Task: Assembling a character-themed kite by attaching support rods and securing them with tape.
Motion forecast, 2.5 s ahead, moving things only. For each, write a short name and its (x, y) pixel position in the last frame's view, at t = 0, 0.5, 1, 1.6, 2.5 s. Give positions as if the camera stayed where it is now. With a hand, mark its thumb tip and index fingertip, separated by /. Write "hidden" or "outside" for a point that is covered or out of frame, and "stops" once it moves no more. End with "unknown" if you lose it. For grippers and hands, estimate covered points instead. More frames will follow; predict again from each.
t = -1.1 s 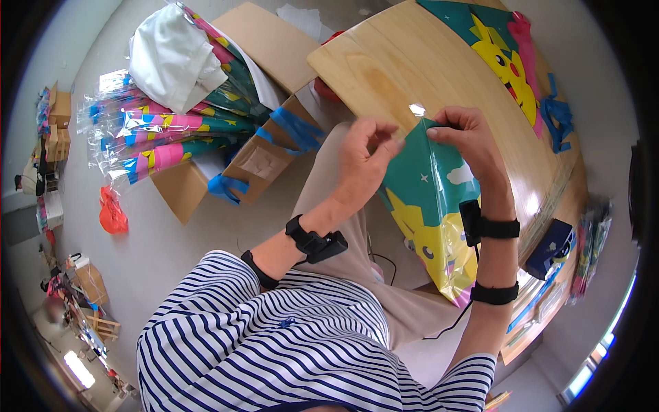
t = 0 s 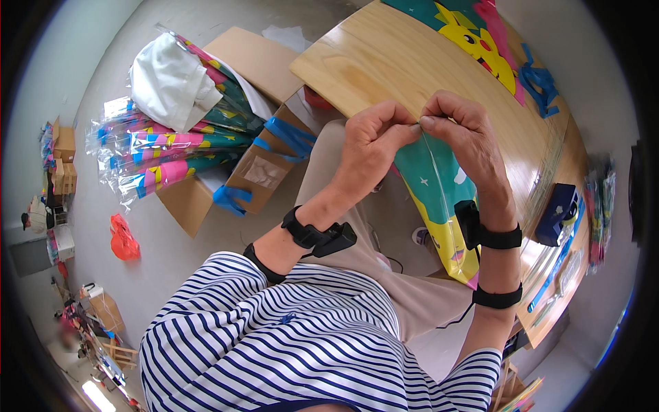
teal and pink Pikachu kite sheet: (441, 198) (468, 225) (521, 180) (551, 190) (449, 159)
left hand: (414, 128)/(415, 131) (492, 167)/(516, 145) (603, 139)/(595, 125) unknown
right hand: (429, 123)/(432, 127) (533, 196)/(541, 173) (576, 261)/(601, 259) (515, 227)/(536, 238) (528, 208)/(531, 188)

